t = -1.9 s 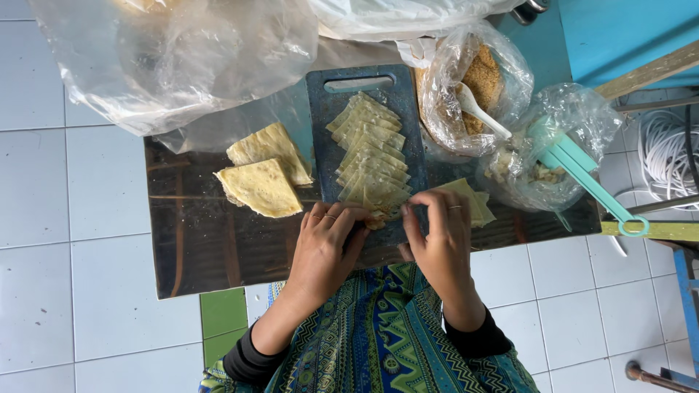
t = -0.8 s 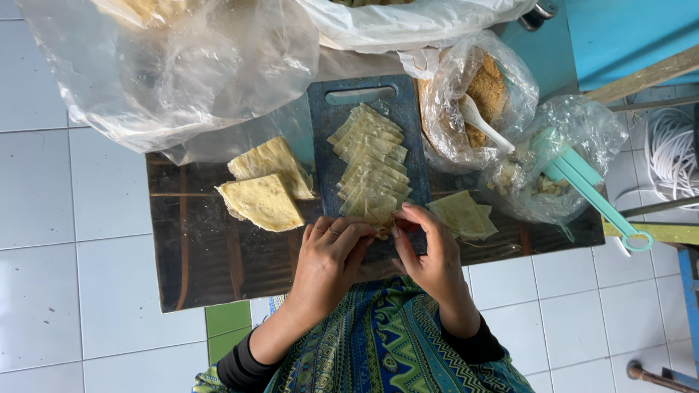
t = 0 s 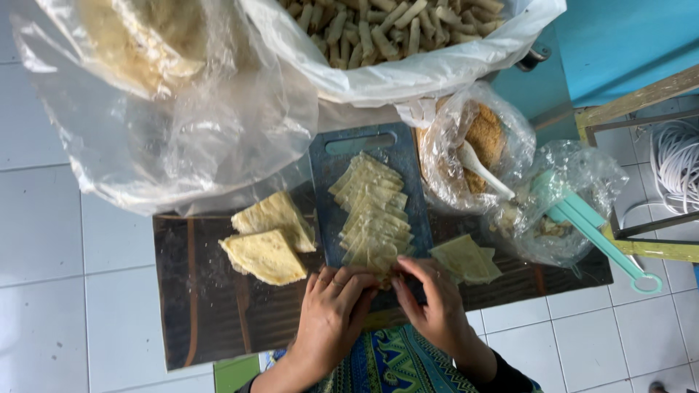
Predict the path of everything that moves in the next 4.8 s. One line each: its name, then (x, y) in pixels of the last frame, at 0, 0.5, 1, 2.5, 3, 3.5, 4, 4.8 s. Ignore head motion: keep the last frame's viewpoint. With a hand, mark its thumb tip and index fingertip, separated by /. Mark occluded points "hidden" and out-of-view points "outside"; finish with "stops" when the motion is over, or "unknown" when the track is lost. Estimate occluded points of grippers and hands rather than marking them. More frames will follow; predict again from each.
thin yellow spring roll wrapper: (383, 277) (381, 280) (380, 282) (374, 273) (377, 272) stops
right hand: (396, 281)/(402, 256) (394, 282)/(398, 261) (394, 280)/(394, 264) (389, 276)/(386, 265) (390, 268)/(386, 258) (383, 266)/(383, 249) (386, 267)/(387, 249) (392, 280)/(394, 254)

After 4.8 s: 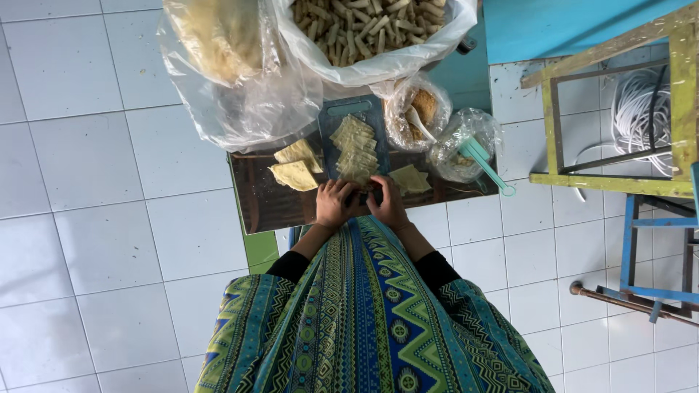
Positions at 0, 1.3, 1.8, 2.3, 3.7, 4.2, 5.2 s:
left hand: (358, 195)/(357, 188) (354, 194)/(352, 185) (354, 180)/(345, 179) (352, 180)/(347, 176) (353, 175)/(349, 173) (351, 176)/(342, 167) (355, 179)/(350, 176)
right hand: (370, 194)/(370, 177) (367, 190)/(363, 183) (363, 183)/(367, 177) (364, 179)/(366, 174) (370, 180)/(363, 170) (370, 179)/(365, 170) (422, 117)/(429, 117)

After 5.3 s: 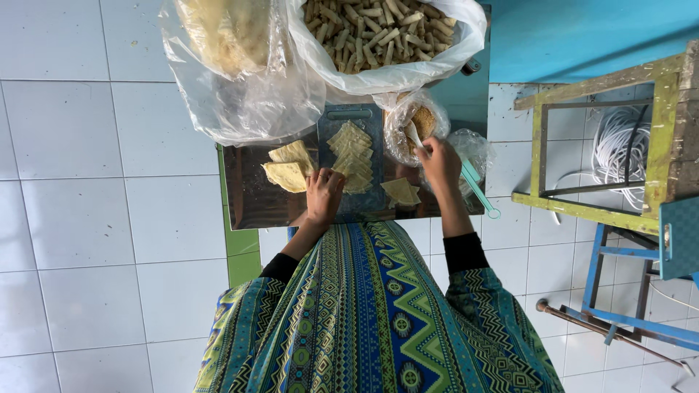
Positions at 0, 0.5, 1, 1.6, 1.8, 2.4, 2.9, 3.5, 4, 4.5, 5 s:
white plastic spoon: (416, 138) (414, 141) (422, 144) (355, 179) (356, 186) (426, 146) (415, 140) stops
left hand: (344, 181)/(341, 178) (339, 180)/(334, 178) (339, 180)/(334, 178) (349, 189)/(335, 169) (350, 189)/(335, 170) (345, 191)/(335, 172) (343, 196)/(337, 176) (344, 191)/(344, 187) (345, 185)/(346, 180) stops
right hand: (417, 147)/(426, 143) (419, 152)/(424, 148) (437, 157)/(435, 154) (376, 188)/(376, 181) (376, 192)/(374, 185) (435, 164)/(436, 157) (365, 193)/(372, 188) (355, 198)/(357, 185) (354, 183)/(357, 176) stops

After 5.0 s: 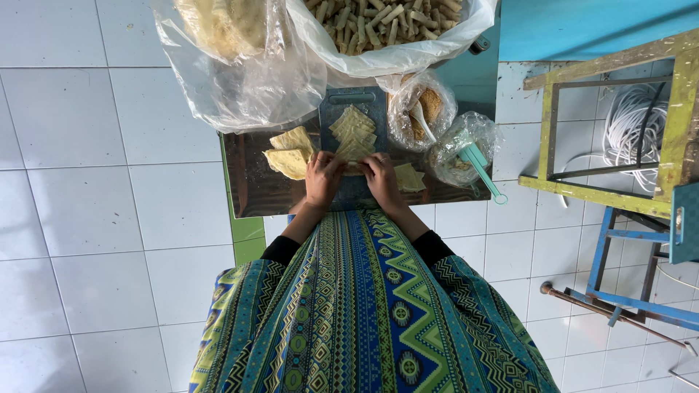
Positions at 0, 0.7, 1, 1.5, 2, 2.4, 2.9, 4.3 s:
white plastic spoon: (422, 122) (422, 122) (422, 122) (422, 122) (422, 122) (422, 122) (424, 111) (366, 158)
thin yellow spring roll wrapper: (353, 167) (355, 167) (357, 164) (353, 148) (432, 49) hidden hidden hidden
left hand: (346, 166)/(343, 161) (347, 159)/(345, 157) (349, 152)/(344, 151) (346, 159)/(338, 146) (346, 156)/(339, 151) stops
right hand: (359, 164)/(362, 159) (363, 162)/(360, 155) (362, 161)/(360, 154) (365, 148)/(362, 141) (441, 50)/(438, 49) (429, 94)/(433, 95) (431, 113)/(434, 112) (384, 168)/(384, 161)

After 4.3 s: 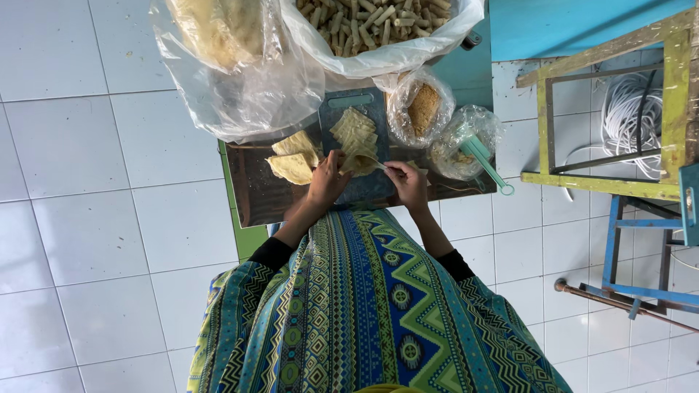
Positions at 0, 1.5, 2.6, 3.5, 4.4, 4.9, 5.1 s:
white plastic spoon: (368, 160) (420, 117) stops
thin yellow spring roll wrapper: (359, 165) (357, 164) (358, 164) (360, 159) (380, 154) hidden hidden
left hand: (353, 174)/(343, 156) (349, 179)/(348, 166) (350, 165)/(351, 160) (350, 155)/(343, 144) (344, 161)/(344, 148) (344, 160)/(345, 154) (350, 160)/(349, 157)
right hand: (387, 170)/(386, 163) (364, 171)/(369, 164) (365, 163)/(367, 158) (361, 151)/(374, 146) (399, 160)/(385, 151) (438, 76)/(442, 72) (425, 132)/(434, 126)

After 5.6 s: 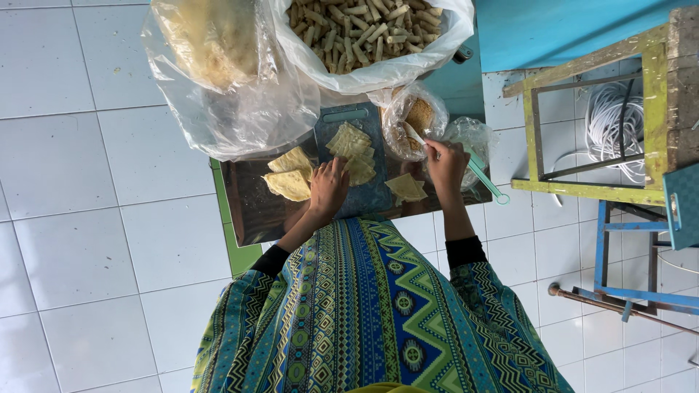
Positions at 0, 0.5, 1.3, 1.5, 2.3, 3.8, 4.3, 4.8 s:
white plastic spoon: (415, 135) (418, 140) (364, 173) (418, 138) (414, 133) stops
thin yellow spring roll wrapper: (359, 171) (359, 171) (354, 171) (355, 170) (355, 175) (350, 170) (352, 168) (350, 159)
left hand: (347, 173)/(344, 161) (348, 177)/(344, 157) (344, 180)/(342, 156) (343, 179)/(341, 157) (345, 182)/(347, 176) (345, 174)/(344, 168) (345, 171)/(345, 165) (345, 161)/(340, 154)
right hand: (426, 145)/(426, 139) (437, 153)/(435, 147) (385, 185)/(384, 180) (431, 157)/(433, 152) (353, 186)/(357, 174) (358, 172)/(358, 167) (360, 170)/(361, 164) (365, 167)/(359, 157)

